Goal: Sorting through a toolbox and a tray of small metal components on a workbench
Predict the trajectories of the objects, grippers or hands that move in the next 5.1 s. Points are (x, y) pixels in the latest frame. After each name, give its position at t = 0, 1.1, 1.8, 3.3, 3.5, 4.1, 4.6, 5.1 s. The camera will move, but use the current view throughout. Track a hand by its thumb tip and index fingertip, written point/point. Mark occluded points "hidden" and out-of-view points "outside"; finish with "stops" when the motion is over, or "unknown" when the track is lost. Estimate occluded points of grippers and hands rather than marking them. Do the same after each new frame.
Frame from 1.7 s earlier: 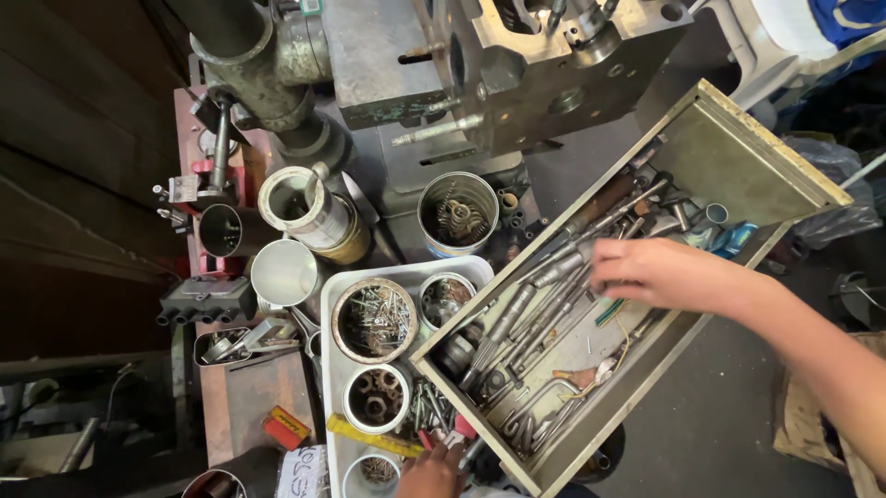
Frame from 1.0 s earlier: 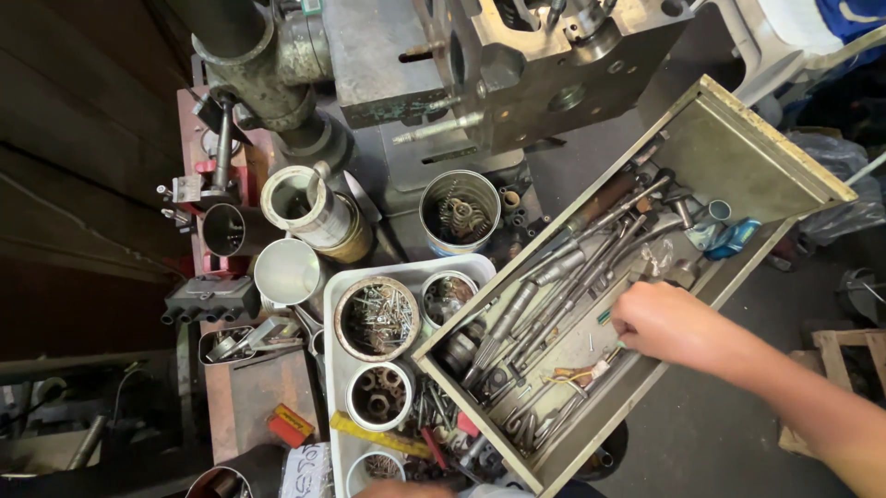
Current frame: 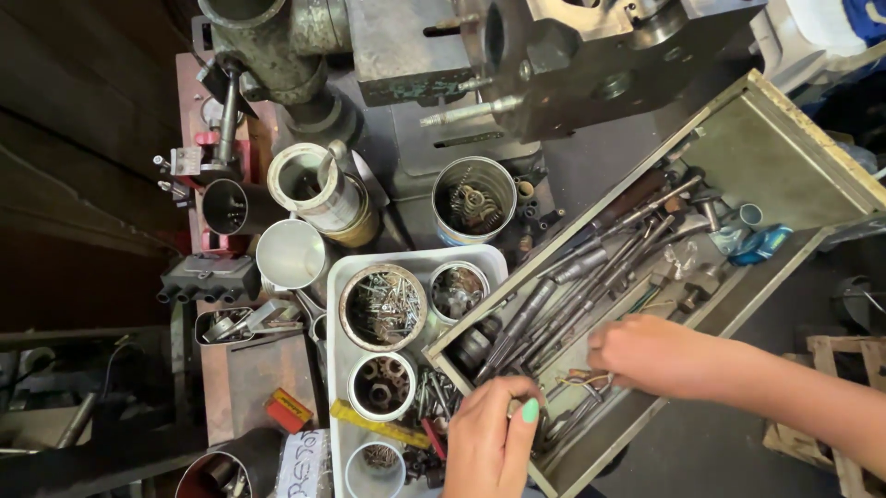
thin yellow wire: (587, 382) (617, 236) stops
small dark bolt: hidden (489, 446) (505, 470) hidden hidden hidden hidden hidden
left hand: (525, 405)/(537, 402) (472, 414)/(505, 430) (499, 441)/(523, 424) (464, 258)/(474, 246) (487, 253)/(491, 244) (317, 312)/(338, 291) (366, 420)/(381, 403) (393, 440)/(408, 418)
right hand: (613, 378)/(611, 370) (648, 347)/(666, 333) (626, 364)/(624, 342) unknown

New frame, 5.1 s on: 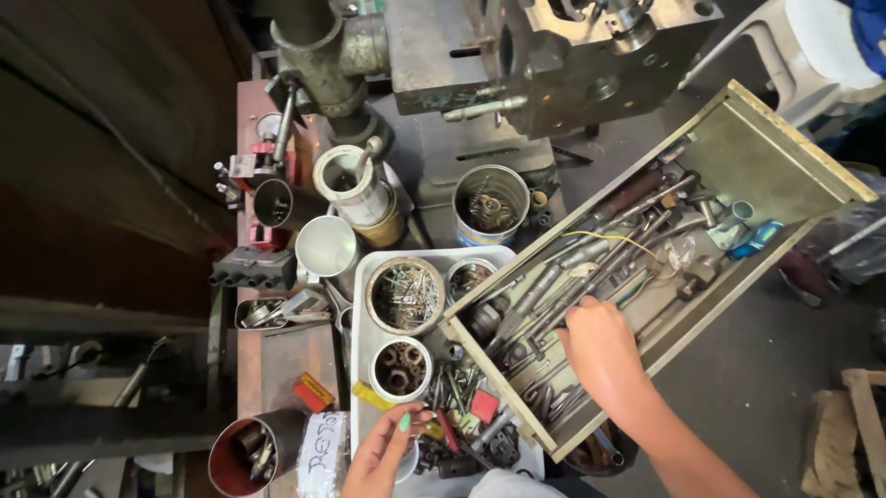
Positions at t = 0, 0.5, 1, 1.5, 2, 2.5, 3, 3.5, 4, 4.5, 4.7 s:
olive metal tool drawer: (653, 270) (653, 270) (653, 270) (653, 270) (653, 270) (653, 270) (653, 270) (613, 267) (681, 275) (592, 445) (551, 470)
small metal screw: hidden hidden hidden (532, 471) (418, 285) hidden hidden hidden hidden hidden hidden
left hand: (405, 425)/(421, 408) (448, 452)/(468, 437) (479, 460)/(504, 439) (507, 472)/(520, 468) (438, 291)/(438, 284) (425, 370)/(424, 344) (499, 412)/(447, 364) (491, 355)/(465, 368) (463, 365)/(454, 382) (357, 494)/outside outside
right hand: (559, 334)/(578, 341) (567, 324)/(572, 337) (610, 319)/(616, 345) outside/(547, 474) (622, 472)/(619, 461) (650, 429)/(654, 422) (750, 284)/(760, 269) (741, 166)/(784, 168) (863, 162)/outside (783, 399)/(794, 396) (718, 431)/(756, 463)

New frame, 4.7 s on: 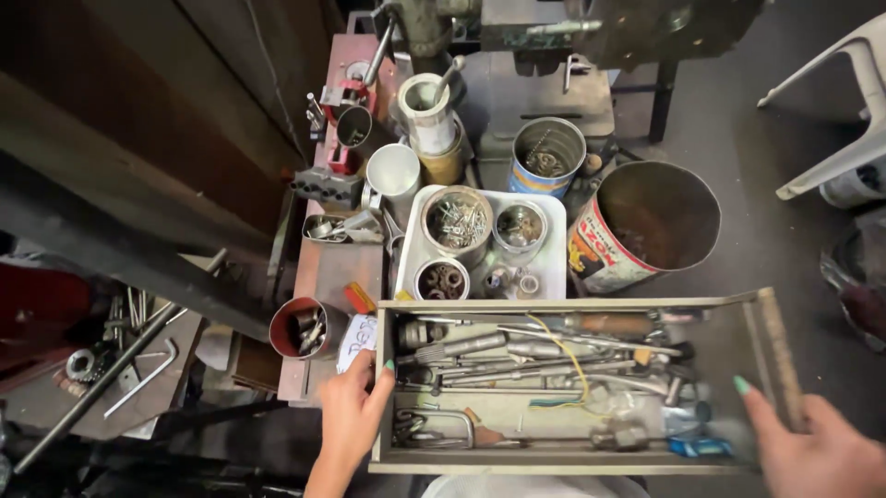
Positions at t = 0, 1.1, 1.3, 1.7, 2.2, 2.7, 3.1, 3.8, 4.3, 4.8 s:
olive metal tool drawer: (574, 385) (515, 373) stops
thin yellow wire: (565, 349) (565, 349) (565, 349) (565, 349) (565, 349) (565, 349) (584, 354) (621, 365) (429, 292) (311, 247)
left hand: (388, 370)/(372, 384) (380, 359)/(364, 354) (411, 364)/(400, 338) (456, 387)/(462, 372) (390, 362)/(394, 347) (417, 377)/(418, 349) (402, 400)/(424, 373) (423, 394)/(436, 379) (445, 405)/(459, 389) (431, 382)/(445, 369)
right hand: (747, 388)/(781, 423) (645, 398)/(681, 400) (615, 395)/(646, 373) (526, 391)/(515, 368) (528, 383)/(525, 375) (544, 406)/(539, 397) (548, 387)/(557, 367) (765, 353)/(689, 352) (304, 308)/(309, 281) (508, 329)/(499, 314)

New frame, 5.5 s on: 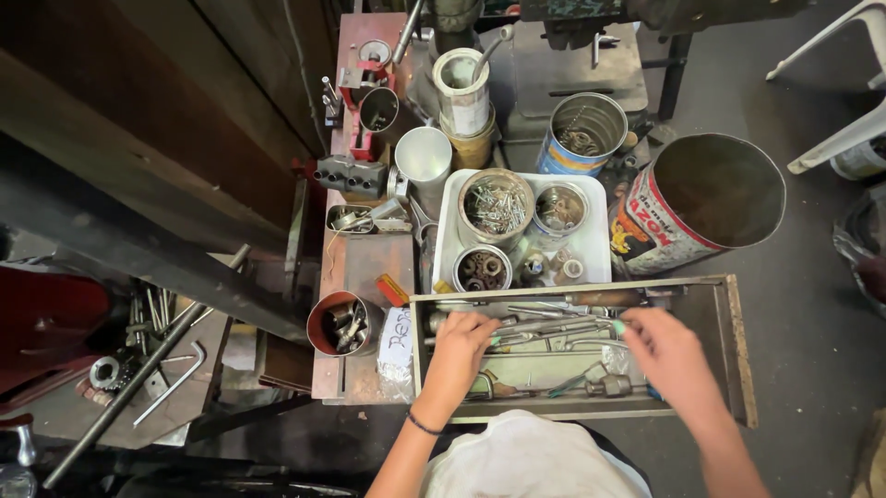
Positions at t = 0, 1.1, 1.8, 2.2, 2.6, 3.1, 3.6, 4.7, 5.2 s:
left hand: (491, 336)/(502, 324) (513, 348)/(510, 333) stops
right hand: (625, 334)/(620, 320) (575, 348)/(567, 349) (580, 351)/(568, 348) (578, 350)/(558, 343) (579, 344)/(553, 341) (577, 345)/(558, 343) (588, 349)/(562, 342) (582, 347)/(554, 339) (573, 346)/(557, 342)

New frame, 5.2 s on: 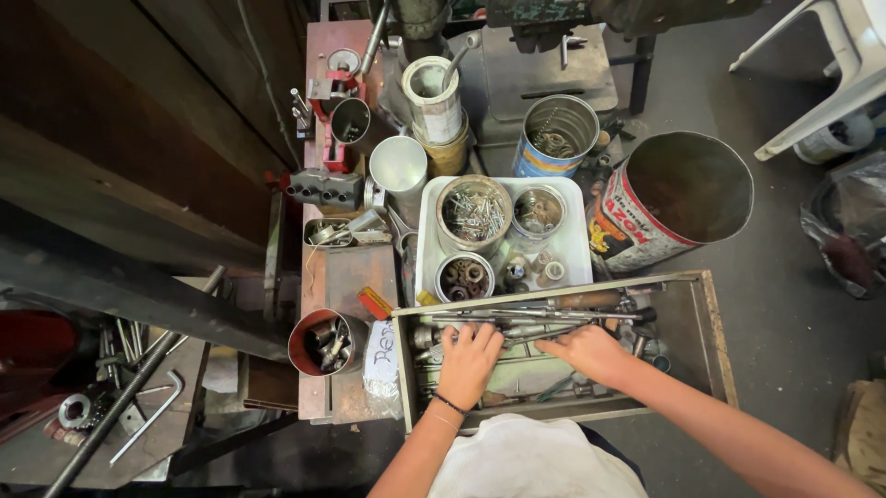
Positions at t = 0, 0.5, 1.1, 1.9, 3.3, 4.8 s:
right hand: (557, 348)/(541, 345) (539, 280)/(534, 278) (568, 225)/(565, 216) (533, 222)/(529, 223) (561, 209)/(547, 214) (561, 204)/(540, 218)

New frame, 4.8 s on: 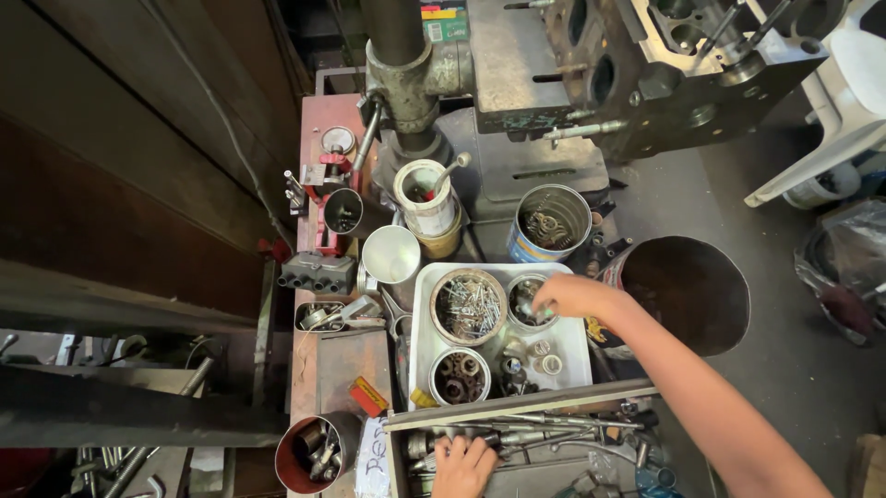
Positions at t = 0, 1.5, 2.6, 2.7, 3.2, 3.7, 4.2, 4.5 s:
left hand: (504, 452)/(486, 460) (497, 451)/(485, 457) (499, 460)/(487, 458) (497, 459)/(486, 461) (468, 487)/(468, 473) (464, 496)/(465, 492) (436, 495)/(447, 478) (453, 483)/(449, 478)
right hand: (558, 301)/(537, 313) (552, 301)/(540, 299) (627, 423)/(620, 394) (614, 439)/(605, 412) (543, 495)/(538, 492) outside (477, 334)/(473, 322) (473, 408)/(461, 369)

